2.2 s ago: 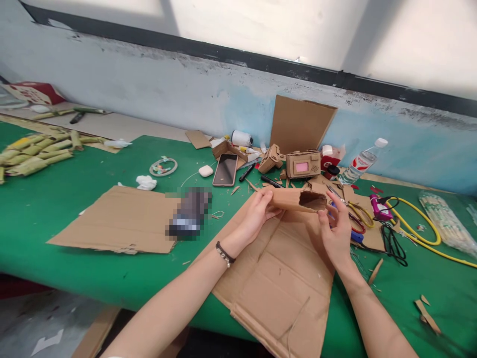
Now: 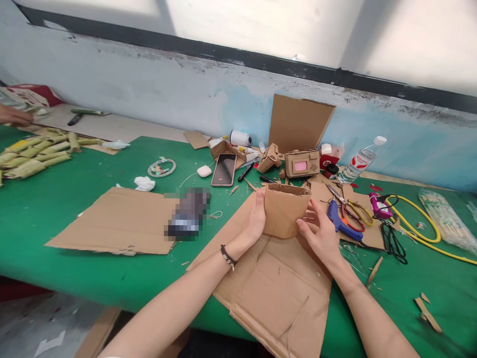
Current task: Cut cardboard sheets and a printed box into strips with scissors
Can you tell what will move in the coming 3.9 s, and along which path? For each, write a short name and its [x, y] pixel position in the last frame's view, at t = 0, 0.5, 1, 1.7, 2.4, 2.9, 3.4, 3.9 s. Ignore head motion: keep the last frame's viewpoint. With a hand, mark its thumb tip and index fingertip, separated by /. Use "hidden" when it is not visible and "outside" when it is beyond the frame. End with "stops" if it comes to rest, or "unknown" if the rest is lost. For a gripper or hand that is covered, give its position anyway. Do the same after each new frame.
small open cardboard box: [285, 210] [284, 213] [288, 203] [295, 199] [301, 202] [299, 205] [306, 206] [294, 203]
right hand: [298, 219]/[307, 196] [300, 219]/[305, 197] [303, 216]/[314, 192] [305, 213]/[316, 190] [306, 212]/[321, 190] [301, 214]/[310, 192] unknown

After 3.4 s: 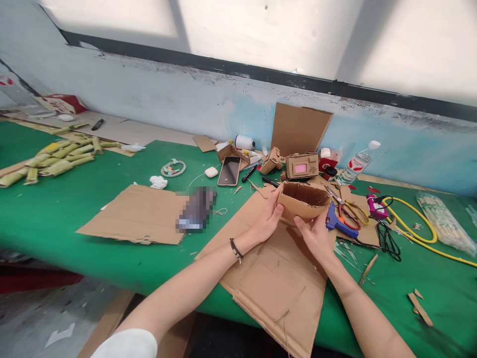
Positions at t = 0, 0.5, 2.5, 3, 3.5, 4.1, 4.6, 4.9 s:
small open cardboard box: [303, 203] [295, 201] [260, 177] [233, 182] [230, 187] [236, 187] stops
large creased cardboard sheet: [274, 266] [274, 266] [274, 266] [274, 266] [281, 250] [337, 227] [325, 207] [288, 164]
left hand: [282, 203]/[284, 186] [281, 199]/[276, 180] [259, 185]/[247, 173] [235, 192]/[215, 174] [234, 204]/[217, 186] [235, 214]/[227, 196] [290, 226]/[294, 226] [271, 200]/[276, 200]

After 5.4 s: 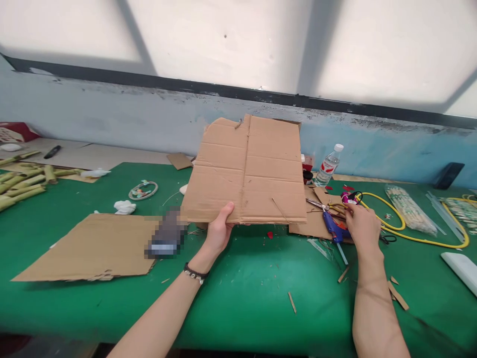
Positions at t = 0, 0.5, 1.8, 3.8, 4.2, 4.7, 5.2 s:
large creased cardboard sheet: [247, 171] [253, 186] [228, 146] hidden [254, 168] [258, 168] [249, 150]
scissors with red and yellow handles: [332, 210] [331, 210] [264, 239] [259, 244] [260, 243] [266, 236] [269, 229]
left hand: [233, 203]/[234, 199] [232, 206]/[229, 198] [224, 179]/[229, 173] unknown
right hand: [348, 210]/[345, 205] [342, 215]/[339, 209] [264, 245]/[255, 238] [262, 245]/[249, 250] [261, 246]/[253, 245] [266, 238]/[260, 236] [273, 226]/[264, 235]

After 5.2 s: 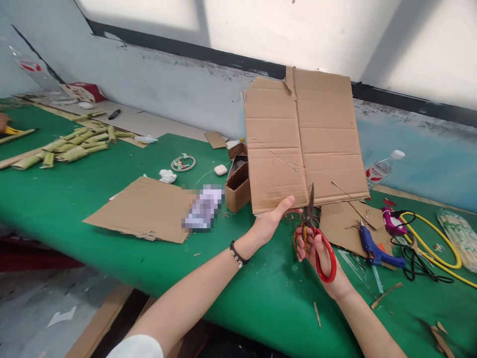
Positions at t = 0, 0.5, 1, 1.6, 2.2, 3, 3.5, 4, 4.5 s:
large creased cardboard sheet: [302, 141] [305, 145] [304, 154] [311, 152] [316, 145] [317, 148] [318, 147] [327, 145] [333, 142]
scissors with red and yellow handles: [313, 235] [314, 236] [315, 234] [313, 238] [313, 239] [313, 239] [314, 241] [320, 241] [320, 241]
left hand: [296, 196]/[296, 187] [297, 197]/[298, 195] [297, 197]/[298, 194] [295, 196]/[296, 195] [298, 196]/[296, 194] [297, 197]/[299, 197] [299, 201]/[301, 205] [304, 207]/[300, 223] [306, 207]/[305, 219]
right hand: [317, 232]/[299, 236] [319, 231]/[298, 237] [319, 228]/[302, 238] [314, 231]/[298, 237] [311, 232]/[299, 239] [309, 233]/[300, 248] [314, 232]/[298, 243] [319, 231]/[299, 242] [314, 232]/[307, 246]

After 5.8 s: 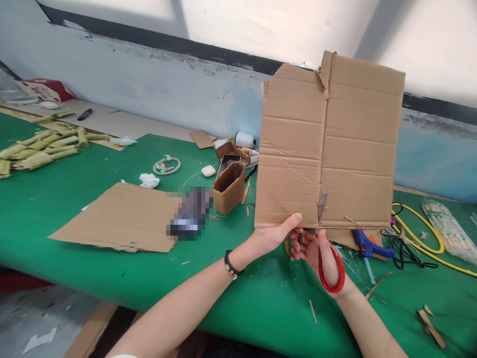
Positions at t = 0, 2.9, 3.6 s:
large creased cardboard sheet: [326, 144] [326, 167] hidden
left hand: [306, 213]/[297, 231] [296, 209]/[293, 228] unknown
right hand: [321, 226]/[293, 239] [320, 223]/[302, 244] [332, 220]/[300, 241]

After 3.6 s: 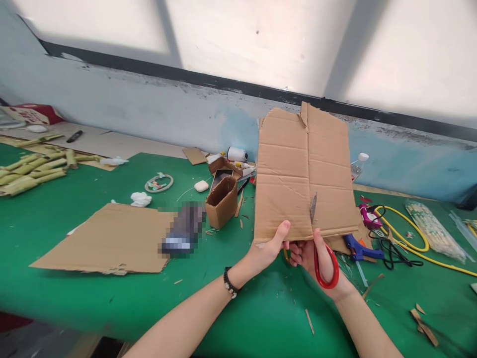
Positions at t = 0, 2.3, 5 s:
large creased cardboard sheet: hidden [305, 168] [288, 152]

